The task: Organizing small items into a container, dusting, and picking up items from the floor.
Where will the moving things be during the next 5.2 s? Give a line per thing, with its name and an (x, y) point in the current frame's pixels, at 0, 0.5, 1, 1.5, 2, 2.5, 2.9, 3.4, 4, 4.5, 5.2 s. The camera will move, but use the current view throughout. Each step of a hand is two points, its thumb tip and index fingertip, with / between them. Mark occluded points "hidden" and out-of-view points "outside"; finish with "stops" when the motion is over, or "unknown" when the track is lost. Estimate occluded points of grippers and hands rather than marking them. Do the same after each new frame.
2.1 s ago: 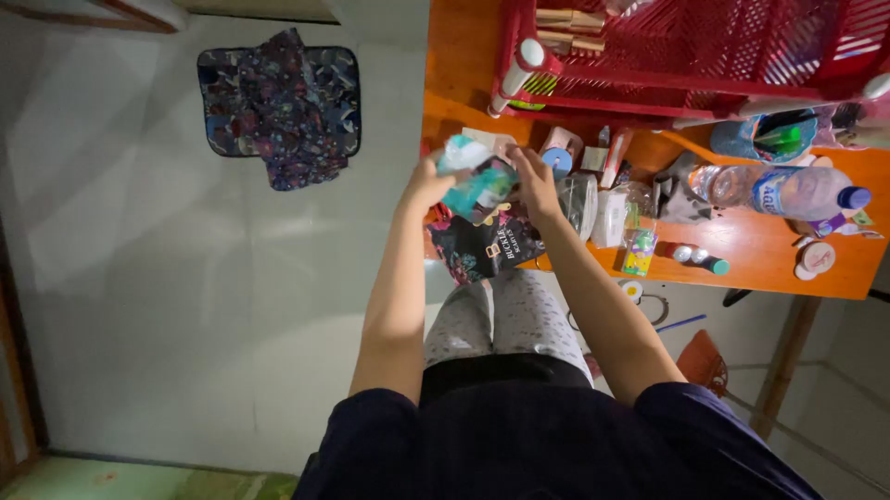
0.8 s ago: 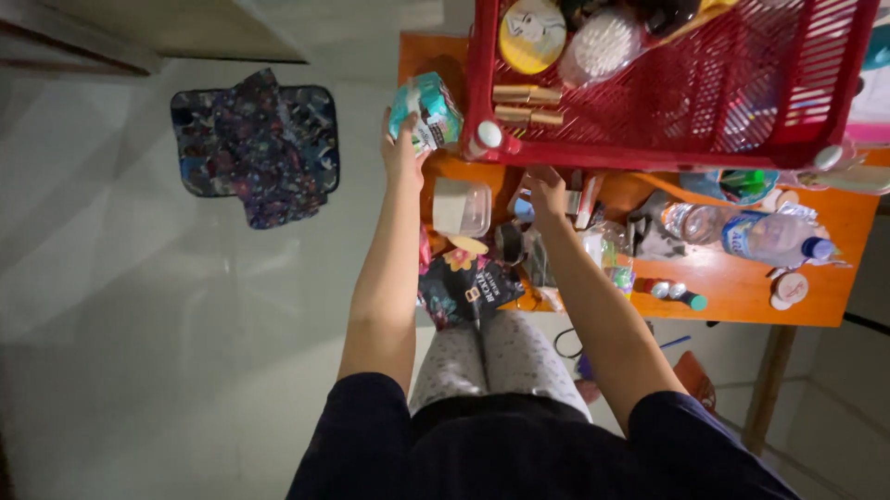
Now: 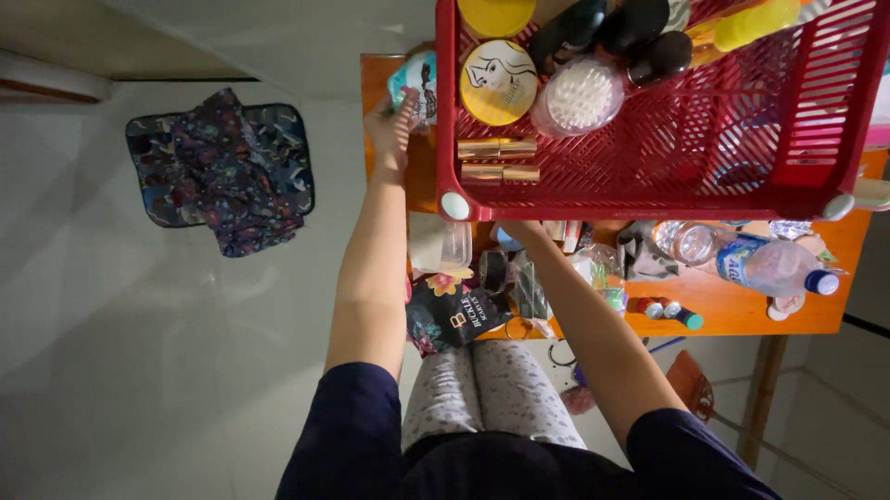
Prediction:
teal and white plastic packet: (416, 86) (434, 85) hidden hidden hidden hidden hidden hidden hidden hidden hidden
clear square lidded container: (448, 242) (448, 242) (448, 242) (448, 242) (448, 242) (448, 242) (486, 234) (477, 226) (467, 221) (494, 235) (441, 329)
white paper slip: (427, 242) (427, 242) (427, 242) (427, 242) (427, 242) (427, 242) (468, 236) (474, 247) (545, 222) hidden hidden
left hand: (413, 91)/(410, 88) (424, 96)/(434, 96) (455, 105)/(461, 101) (440, 107)/(445, 106) (433, 210)/(426, 201) (454, 232)/(438, 221) (447, 233)/(438, 229) (435, 234)/(430, 228) (445, 240)/(440, 235) (459, 242)/(454, 241) (413, 334)/(425, 272)
right hand: (486, 196)/(482, 189) (487, 195)/(488, 183) (483, 190)/(484, 177) (478, 192)/(482, 169) (502, 237)/(504, 229) (522, 307)/(524, 287) (546, 325)/(554, 303) (473, 258)/(487, 235) (545, 233)/(554, 224) (575, 237)/(592, 234) (478, 309)/(483, 260)

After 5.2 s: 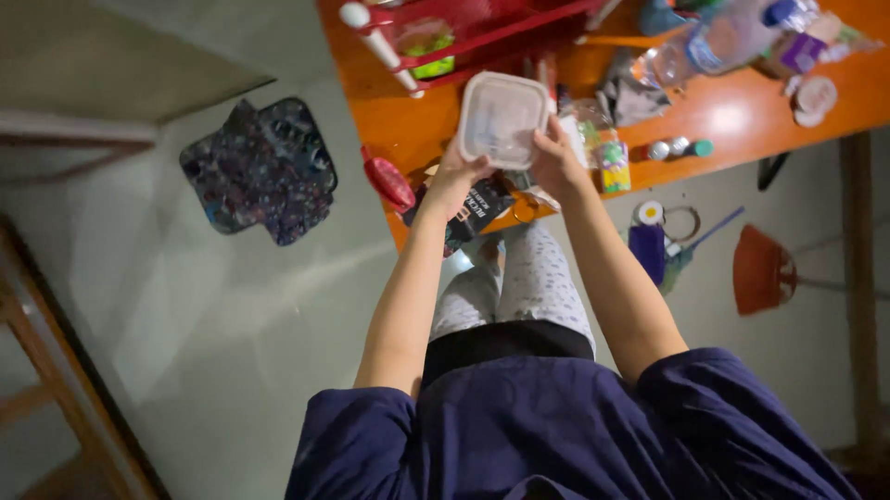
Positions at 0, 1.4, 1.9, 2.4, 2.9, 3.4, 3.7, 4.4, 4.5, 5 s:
clear square lidded container: (503, 121) (474, 77) (483, 10) (513, 6) (535, 50) (571, 46) (570, 53) (680, 64) (708, 56) outside
pink and green duster with blue handle: (677, 262) (677, 262) (677, 262) (677, 262) (677, 262) (677, 262) (659, 100) outside outside outside
left hand: (488, 164)/(485, 122) (438, 90)/(440, 87) (453, 12)/(454, 16) outside/(484, 12) (501, 34)/(485, 53) (540, 34)/(528, 40) (538, 42)/(526, 49) (628, 44)/(631, 52) (650, 35)/(662, 53) outside
right hand: (538, 133)/(532, 101) (546, 147)/(561, 136) (555, 139)/(578, 125) (530, 163)/(541, 162) (522, 143)/(526, 142) (508, 132)/(515, 135) (539, 137)/(541, 134) (755, 79)/(762, 72) (784, 51)/(794, 40) outside

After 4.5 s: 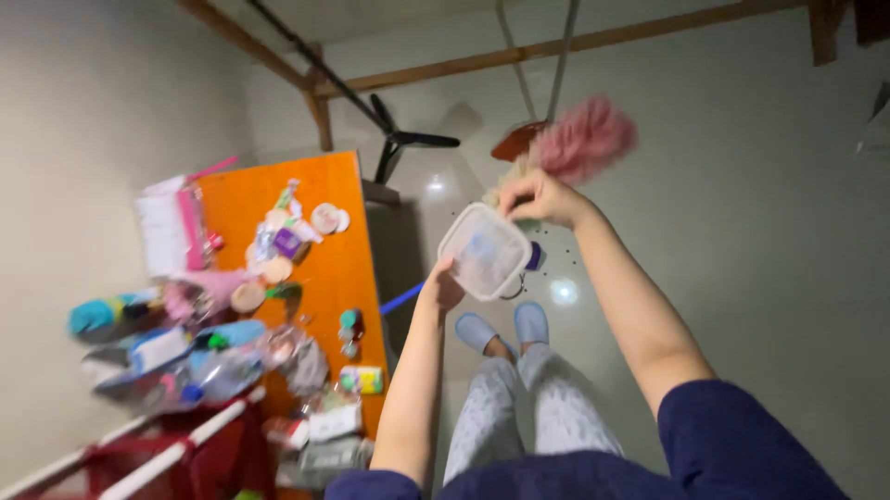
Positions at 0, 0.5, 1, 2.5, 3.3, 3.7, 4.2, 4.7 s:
clear square lidded container: (484, 251) (452, 172) (442, 193) (444, 195) (446, 178) (435, 181) (386, 204) (417, 202)
pink and green duster with blue handle: (526, 181) (492, 115) (482, 162) (520, 155) (525, 117) (509, 133) (500, 176) (519, 170)
left hand: (450, 259)/(472, 239) (419, 192)/(449, 173) (447, 208)/(432, 190) (454, 210)/(412, 184) (456, 206)/(415, 180) (420, 203)/(417, 193) (375, 228)/(371, 216) (390, 237)/(390, 228)
right hand: (511, 218)/(507, 214) (480, 162)/(454, 163) (516, 172)/(504, 166) (569, 168)/(539, 163) (562, 153)/(537, 148) (537, 163)/(517, 159) (541, 187)/(524, 181) (557, 176)/(537, 169)

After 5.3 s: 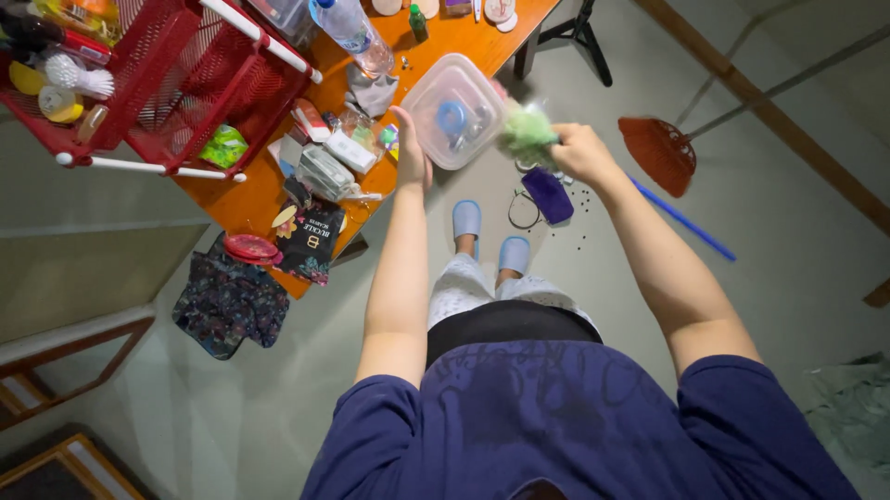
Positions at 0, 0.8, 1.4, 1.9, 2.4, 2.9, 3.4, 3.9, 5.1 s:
clear square lidded container: (452, 111) (484, 165) (432, 140) (404, 146) (424, 146) (457, 155) (442, 149) (456, 158) (275, 219)
pink and green duster with blue handle: (531, 133) (562, 119) (552, 111) (523, 181) (524, 139) (501, 137) (495, 150) (533, 163) (334, 145)
left hand: (392, 112)/(413, 98) (465, 130)/(430, 97) (418, 146)/(429, 143) (395, 152)/(428, 145) (417, 154)/(430, 149) (438, 164)/(458, 158) (422, 158)/(437, 150) (429, 158)/(435, 144) (240, 233)/(254, 218)
right hand: (546, 146)/(536, 143) (604, 131)/(583, 112) (572, 135)/(562, 127) (559, 189)/(543, 170) (544, 165)/(529, 150) (510, 164)/(497, 160) (504, 172)/(497, 171) (554, 181)/(542, 170) (328, 198)/(306, 185)

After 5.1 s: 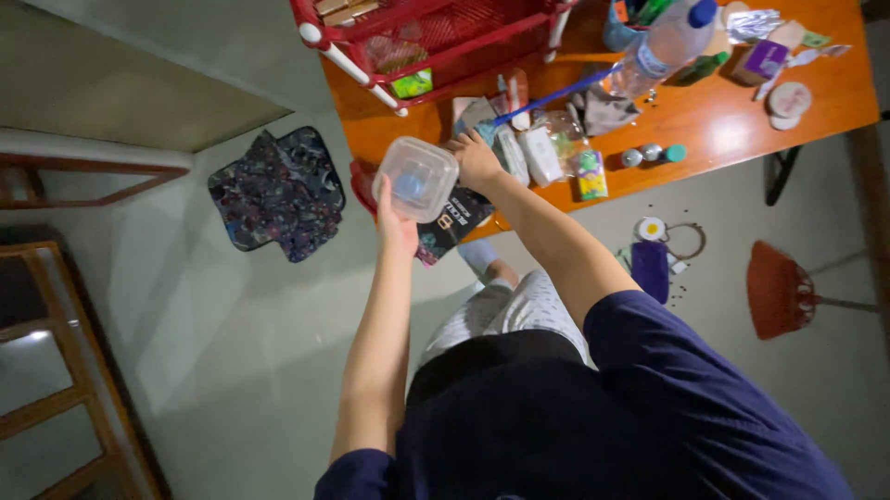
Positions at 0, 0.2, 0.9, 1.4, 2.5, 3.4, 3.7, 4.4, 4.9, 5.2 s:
clear square lidded container: (414, 179) (429, 170) (487, 140) (505, 140) (525, 158) (534, 172) (536, 168) (516, 96) (509, 94) (522, 86)
pink and green duster with blue handle: (480, 128) (465, 96) (483, 191) stops
gray cloth: (608, 110) (608, 110) (619, 94) (660, 70) (558, 154) (528, 158) (565, 157) (610, 128) (537, 211) (539, 182)
left hand: (382, 180)/(391, 168) (396, 169)/(406, 157) (462, 146)/(453, 130) (482, 144)/(479, 122) (506, 142)/(521, 121) (531, 157)/(517, 121) (528, 168)/(519, 133) (503, 114)/(482, 69) (496, 106)/(475, 79) (500, 133)/(470, 78)
right hand: (459, 178)/(444, 156) (461, 171)/(449, 148) (597, 138)/(599, 122) (695, 67)/(712, 56) (560, 68)/(565, 84) (532, 138)/(527, 127) (557, 111)/(557, 101) (634, 97)/(633, 89) (522, 172)/(524, 158) (531, 169)/(529, 158)

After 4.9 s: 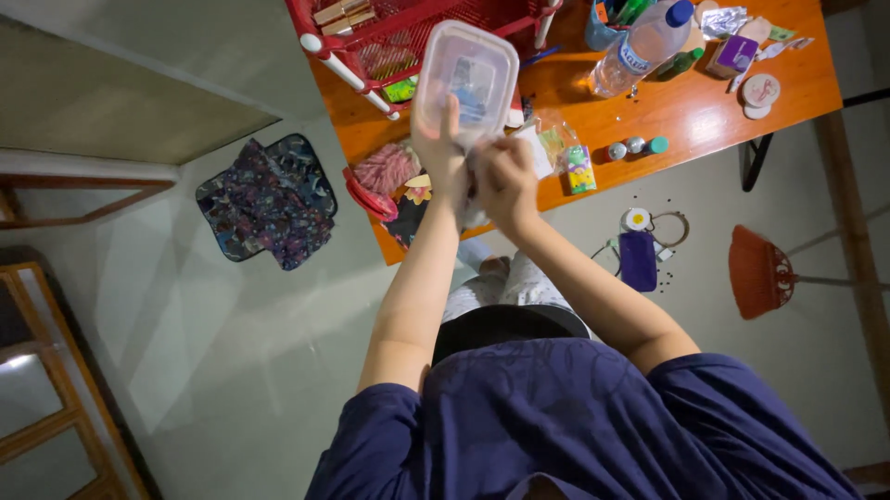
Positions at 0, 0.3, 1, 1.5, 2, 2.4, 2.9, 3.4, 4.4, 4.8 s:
clear square lidded container: (466, 83) (474, 74) (484, 113) (501, 93) (517, 84) (537, 100) (507, 101) (455, 74) (431, 73) (471, 94)
gray cloth: (480, 187) (486, 161) (514, 143) (539, 153) (510, 178) (522, 182) (550, 162) (508, 40) (480, 82) (491, 153)
left hand: (452, 96)/(433, 71) (454, 120)/(426, 69) (437, 100)/(471, 83) (449, 81)/(495, 73) (466, 80)/(482, 54) (501, 120)/(491, 69) (482, 89)/(464, 44) (421, 91)/(438, 75) (400, 100)/(417, 89) (439, 111)/(446, 97)
right hand: (483, 158)/(484, 145) (494, 156)/(490, 145) (539, 48)/(515, 54) (538, 48)/(532, 24) (600, 60)/(525, 45) (584, 57)/(539, 57) (551, 42)/(546, 61) (493, 103)/(497, 62) (472, 132)/(487, 92) (534, 89)/(494, 83)

